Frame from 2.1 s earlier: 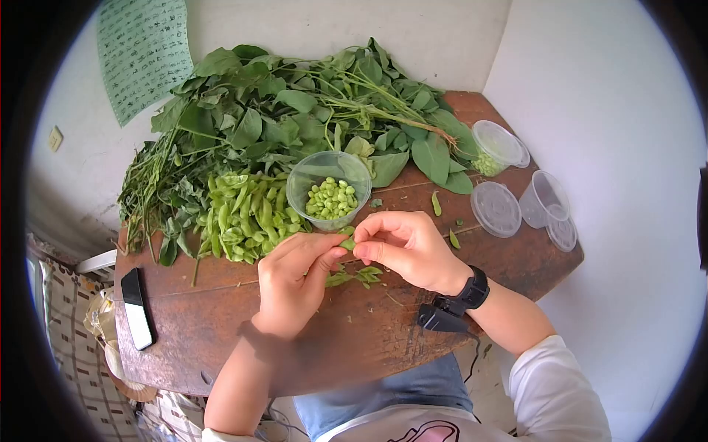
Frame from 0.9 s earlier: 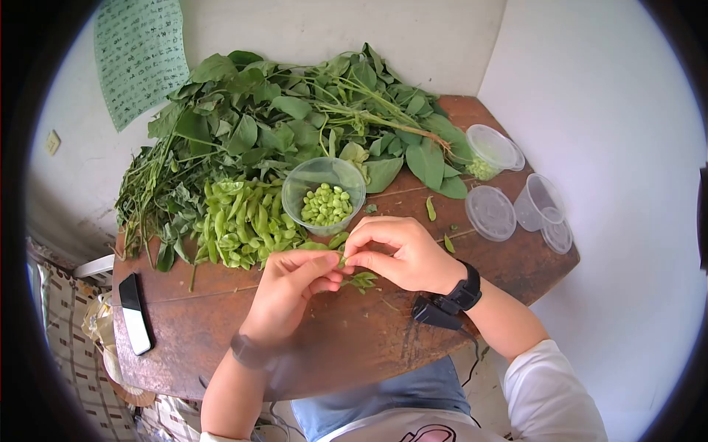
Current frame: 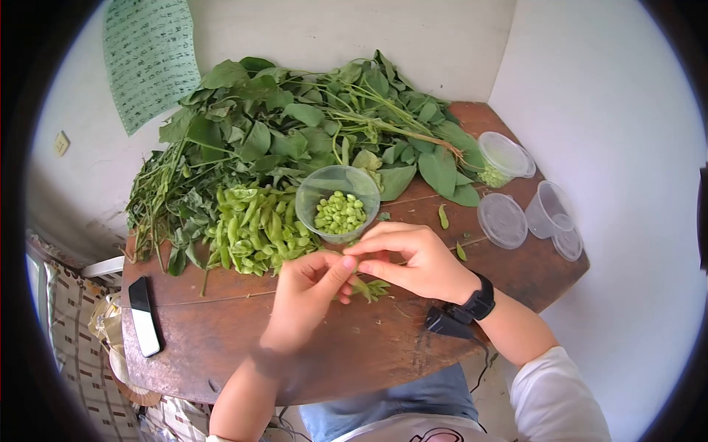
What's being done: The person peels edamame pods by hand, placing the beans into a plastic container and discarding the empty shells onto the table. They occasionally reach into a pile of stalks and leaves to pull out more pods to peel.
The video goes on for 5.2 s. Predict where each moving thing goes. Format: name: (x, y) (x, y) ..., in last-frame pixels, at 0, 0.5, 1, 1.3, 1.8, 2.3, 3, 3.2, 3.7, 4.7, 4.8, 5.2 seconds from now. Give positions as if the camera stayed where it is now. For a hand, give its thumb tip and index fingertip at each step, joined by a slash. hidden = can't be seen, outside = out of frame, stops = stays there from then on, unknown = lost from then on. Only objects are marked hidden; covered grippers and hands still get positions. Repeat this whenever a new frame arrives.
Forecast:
small green edamame pod: (356, 265) (360, 263) (355, 260) (357, 263) (382, 205) hidden hidden hidden hidden hidden hidden hidden
short green edamame pod: (461, 252) (461, 252) (461, 252) (461, 252) (461, 252) (461, 252) (461, 252) (456, 250) (347, 254) (355, 268) stops
left hand: (347, 258)/(355, 267) (358, 268)/(359, 268) (347, 260)/(345, 265) (349, 266)/(350, 267) (283, 233)/(283, 234) (235, 215)/(235, 200) (231, 225)/(278, 247) (235, 226)/(278, 248) (342, 263)/(335, 250) (337, 276)/(341, 272) (336, 279)/(342, 273) (335, 289)/(339, 282)
right hand: (364, 265)/(351, 252) (370, 262)/(362, 259) (368, 266)/(358, 252) (367, 267)/(359, 256) (390, 212)/(382, 196) (451, 170)/(441, 155) (459, 246)/(469, 239) (460, 256)/(470, 251) (358, 258)/(347, 246) (369, 270)/(363, 265) (371, 271)/(363, 265) (376, 279)/(366, 271)

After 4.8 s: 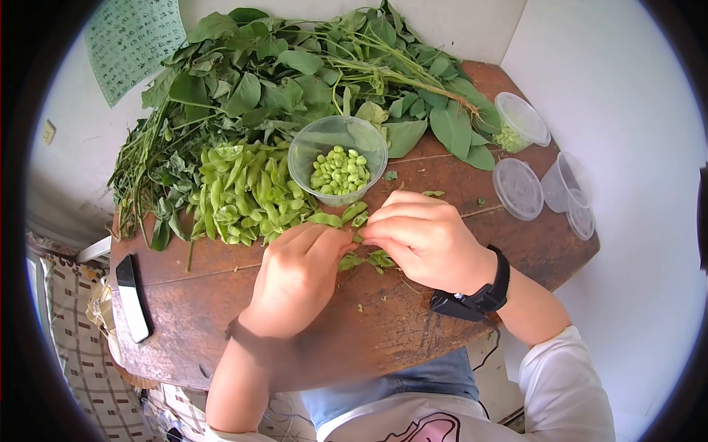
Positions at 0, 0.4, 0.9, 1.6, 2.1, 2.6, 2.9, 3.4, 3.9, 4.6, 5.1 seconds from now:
short green edamame pod: (357, 238) (357, 231) (357, 223) (360, 224) (363, 229) (365, 257) (367, 271) (362, 246) (361, 249) (357, 237) (362, 247)
left hand: (335, 249)/(342, 243) (334, 262)/(339, 253) (344, 239)/(340, 229) (350, 234)/(345, 222) (357, 245)/(352, 228) (361, 271)/(364, 242) (364, 283)/(368, 268) (366, 260)/(366, 236) (362, 259)/(355, 241) (363, 251)/(343, 247) (360, 257)/(348, 250)
right hand: (378, 240)/(369, 233) (382, 249)/(371, 241) (372, 227)/(365, 217) (372, 236)/(364, 222) (375, 235)/(360, 212) (376, 257)/(351, 200) (374, 274)/(338, 222) (376, 251)/(372, 200) (374, 254)/(404, 218) (376, 245)/(407, 223) (379, 244)/(366, 223)

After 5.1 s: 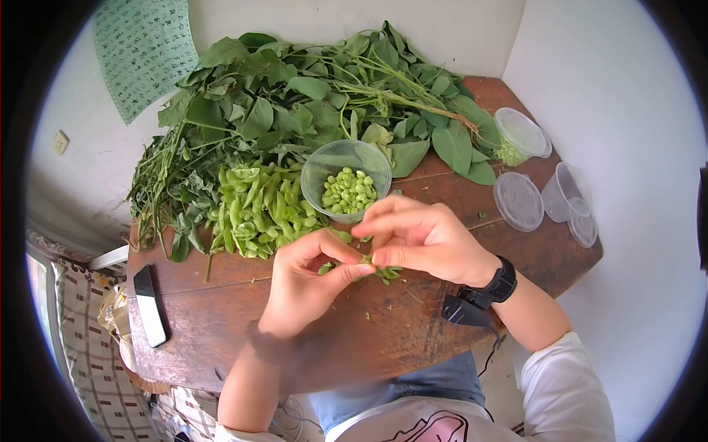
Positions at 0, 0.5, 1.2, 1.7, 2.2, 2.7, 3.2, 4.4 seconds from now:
short green edamame pod: (367, 261) (367, 260) (370, 247) (373, 227) hidden hidden hidden hidden
thin leafy soybean stem: hidden hidden hidden hidden (416, 40) (387, 62) outside hidden
left hand: (366, 269)/(355, 263) (359, 265)/(355, 258) (352, 255)/(350, 250) (317, 234)/(309, 223) (248, 186)/(247, 174) (253, 94)/(299, 116) (278, 91)/(310, 107) (247, 88)/(265, 98)
right hand: (382, 258)/(371, 240) (377, 260)/(369, 255) (379, 251)/(364, 219) (381, 239)/(370, 204) (378, 155)/(378, 157) (426, 106)/(442, 102) (436, 14)/(437, 16) (429, 86)/(432, 78)

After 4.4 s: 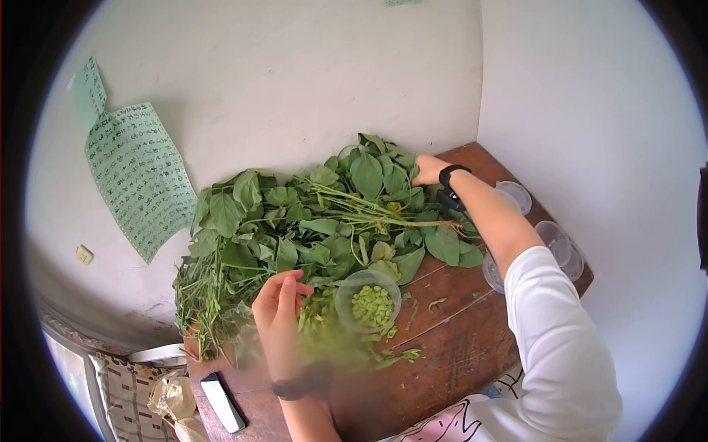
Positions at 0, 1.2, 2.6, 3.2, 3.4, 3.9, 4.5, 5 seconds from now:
bunch of leafy soybean stalks: (374, 212) (369, 215) (340, 221) (328, 203) (329, 187) (313, 226) (338, 231) (338, 238)
soybean stalk laden with pods: hidden hidden hidden hidden hidden (287, 195) (319, 194) (323, 194)
left hand: (288, 277)/(300, 275) (297, 278)/(308, 273) (345, 285)/(328, 266) (338, 285)/(317, 264) (342, 288)/(319, 268) (341, 284)/(317, 267) (297, 279)/(294, 278) (262, 230)/(258, 222)
right hand: (414, 186)/(415, 173) (415, 217)/(387, 206) (370, 209)/(377, 187) (344, 146)/(340, 146) (333, 114)/(329, 114) (358, 183)/(351, 181) (375, 235)/(376, 236) (387, 255)/(387, 248)

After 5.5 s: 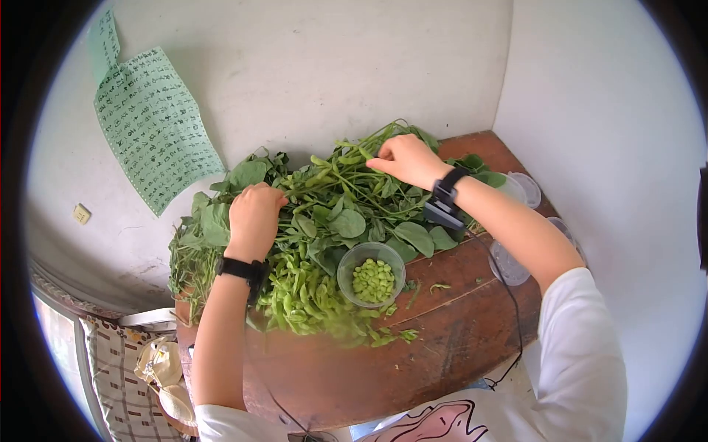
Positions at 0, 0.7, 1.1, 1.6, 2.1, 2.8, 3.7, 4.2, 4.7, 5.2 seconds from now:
soybean stalk laden with pods: (337, 166) (343, 174) (348, 177) (345, 180) (347, 177) (345, 179) (347, 174) (362, 161) (376, 164) (374, 158)
long green edamame pod: hidden hidden (389, 171) (389, 171) (387, 157) (438, 304) stops
left hand: (282, 202)/(276, 207) (300, 231)/(300, 218) (314, 230)/(314, 220) (306, 233)/(302, 222) (305, 234)/(303, 224) (303, 235)/(297, 227) (293, 228)/(287, 214) (385, 194)/(388, 178) (396, 181)/(387, 182) (382, 181)/(377, 175)
right hand: (372, 164)/(391, 165) (362, 149)/(371, 153) (374, 145)/(377, 144) (371, 146)/(383, 152) (380, 148)/(385, 155) (414, 251)/(433, 257) (418, 170)/(420, 171) (420, 188)/(418, 181) (415, 156)/(408, 143) (455, 214)/(450, 218)

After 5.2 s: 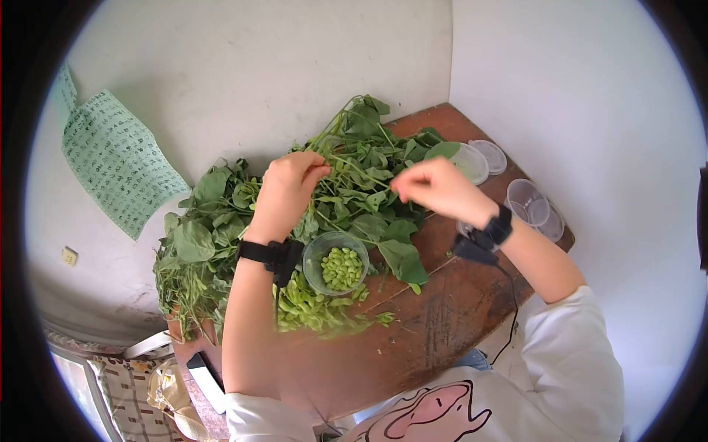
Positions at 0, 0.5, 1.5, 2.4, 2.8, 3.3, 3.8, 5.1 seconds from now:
soybean stalk laden with pods: (313, 149) (318, 154) (292, 168) (307, 148) (310, 140) (315, 150) (295, 165) (279, 194)
left hand: (323, 170)/(319, 165) (323, 170)/(323, 164) (257, 214)/(254, 210) (306, 182)/(301, 171) (303, 161)/(300, 166) (304, 178)/(307, 181) (236, 204)/(231, 195) (266, 226)/(264, 221)
right hand: (404, 190)/(401, 195) (365, 162)/(372, 160) (314, 192)/(322, 183) (315, 177)/(310, 170) (310, 153)/(312, 151) (382, 84)/(374, 89) (412, 255)/(416, 253) (292, 171)/(294, 164)

